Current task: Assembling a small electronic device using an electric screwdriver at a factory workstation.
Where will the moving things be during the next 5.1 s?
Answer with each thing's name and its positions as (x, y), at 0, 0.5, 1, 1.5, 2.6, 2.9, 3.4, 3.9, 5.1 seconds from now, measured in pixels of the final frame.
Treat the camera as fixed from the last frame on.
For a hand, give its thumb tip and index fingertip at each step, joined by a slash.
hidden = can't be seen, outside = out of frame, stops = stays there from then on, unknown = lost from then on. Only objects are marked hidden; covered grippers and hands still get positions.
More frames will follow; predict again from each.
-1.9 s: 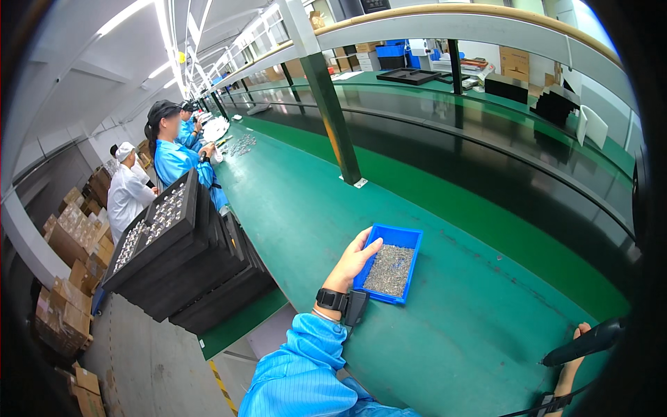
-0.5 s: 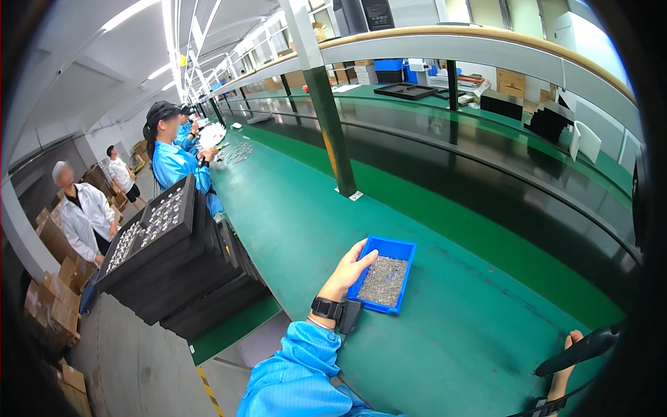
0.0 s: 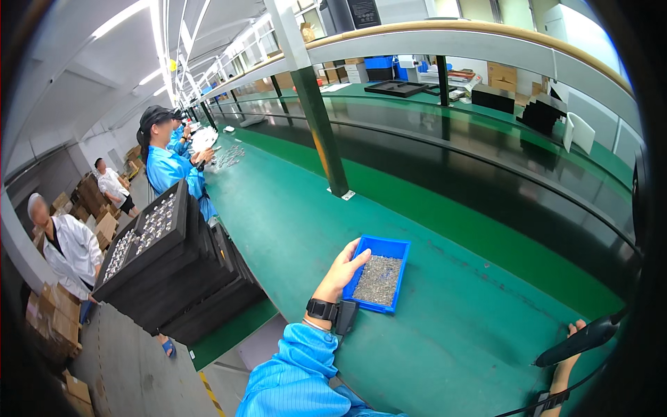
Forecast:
blue bin of screws: (377, 274) (382, 274) (395, 277) (389, 266) (392, 269) (394, 267) (394, 268) hidden (390, 269)
left hand: (369, 251)/(367, 237) (366, 248)/(378, 236) (379, 263)/(383, 244) (374, 250)/(377, 234) stops

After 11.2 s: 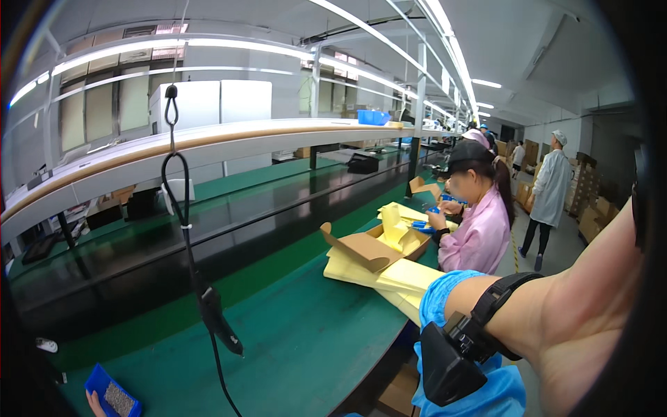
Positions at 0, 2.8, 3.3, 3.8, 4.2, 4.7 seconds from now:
right hand: (584, 327)/(631, 181) (266, 306)/(263, 306) unknown

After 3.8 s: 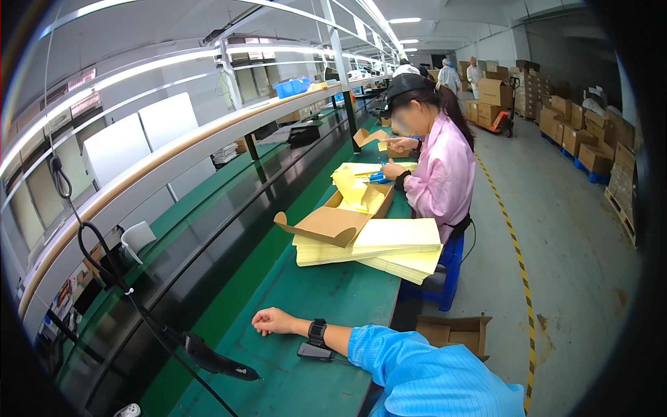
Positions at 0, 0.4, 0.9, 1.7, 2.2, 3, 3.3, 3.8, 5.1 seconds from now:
black electric screwdriver: (217, 359) (217, 359) (217, 359) (217, 359) (217, 359) (217, 359) (217, 359) (232, 358) (214, 376)
white device housing with circuit board: (127, 412) (127, 412) (127, 412) (127, 412) (127, 412) (134, 389) outside outside outside
right hand: (255, 326)/(254, 326) (254, 327)/(252, 326) (290, 389)/(285, 387) (274, 347)/(260, 320) (194, 306)/(195, 299) (181, 385)/(166, 374) (241, 398)/(222, 396) (253, 369)/(219, 369) (234, 380)/(214, 377)

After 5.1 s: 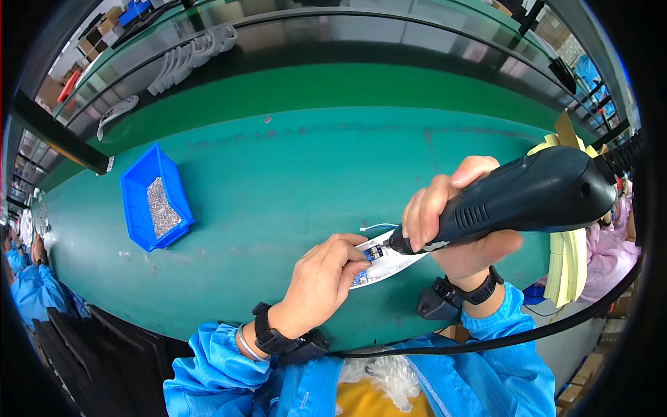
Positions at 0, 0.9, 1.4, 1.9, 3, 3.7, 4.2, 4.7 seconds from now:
black electric screwdriver: (511, 200) (502, 201) (486, 204) (501, 207) (473, 261) (453, 278) (449, 285) (533, 240)
white device housing with circuit board: (381, 260) (377, 261) (368, 259) (366, 262) (335, 279) (332, 277) (335, 279) (357, 230)
left hand: (364, 264)/(355, 260) (364, 265)/(355, 261) (364, 265)/(355, 260) (360, 268)/(357, 262) (327, 267)/(313, 263) (331, 263)/(313, 263) (332, 264)/(313, 264) (322, 210)/(315, 210)
right hand: (533, 249)/(456, 172) (497, 264)/(428, 176) (490, 271)/(421, 186) (552, 262)/(461, 174) (467, 339)/(399, 235) (454, 357)/(380, 255) (430, 361)/(374, 262) (545, 308)/(489, 189)

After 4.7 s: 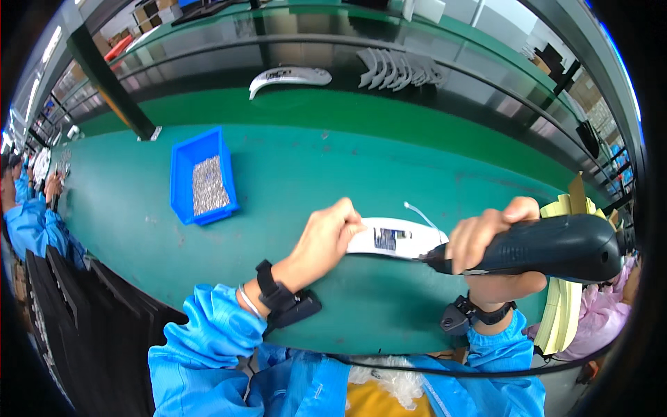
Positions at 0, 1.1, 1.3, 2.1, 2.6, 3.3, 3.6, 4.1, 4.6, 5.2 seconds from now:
black electric screwdriver: (532, 250) (518, 220) (508, 216) (556, 272) (541, 279) (525, 257) (517, 250) (513, 245) (507, 248) (493, 247)
white device housing with circuit board: (394, 239) (497, 142) stops
white device housing with circuit board: (290, 77) (340, 87) (368, 115) (434, 310) (406, 296) (387, 293) (387, 293) (387, 293) (391, 291) (383, 292)
left hand: (359, 222)/(353, 220) (305, 78)/(298, 83) (323, 97)/(315, 103) (404, 300)/(398, 296) (411, 305)/(402, 300) (205, 192)/(199, 189) (193, 172)/(185, 177) (218, 188)/(216, 187) (377, 304)/(374, 298) (370, 303)/(369, 299)
right hand: (540, 299)/(503, 213) (484, 233)/(499, 192) (471, 228)/(493, 192) (561, 305)/(523, 240) (549, 317)/(510, 250) (534, 294)/(488, 227) (525, 287)/(480, 225) (520, 283)/(472, 221) (524, 285)/(475, 223) (515, 288)/(470, 219)

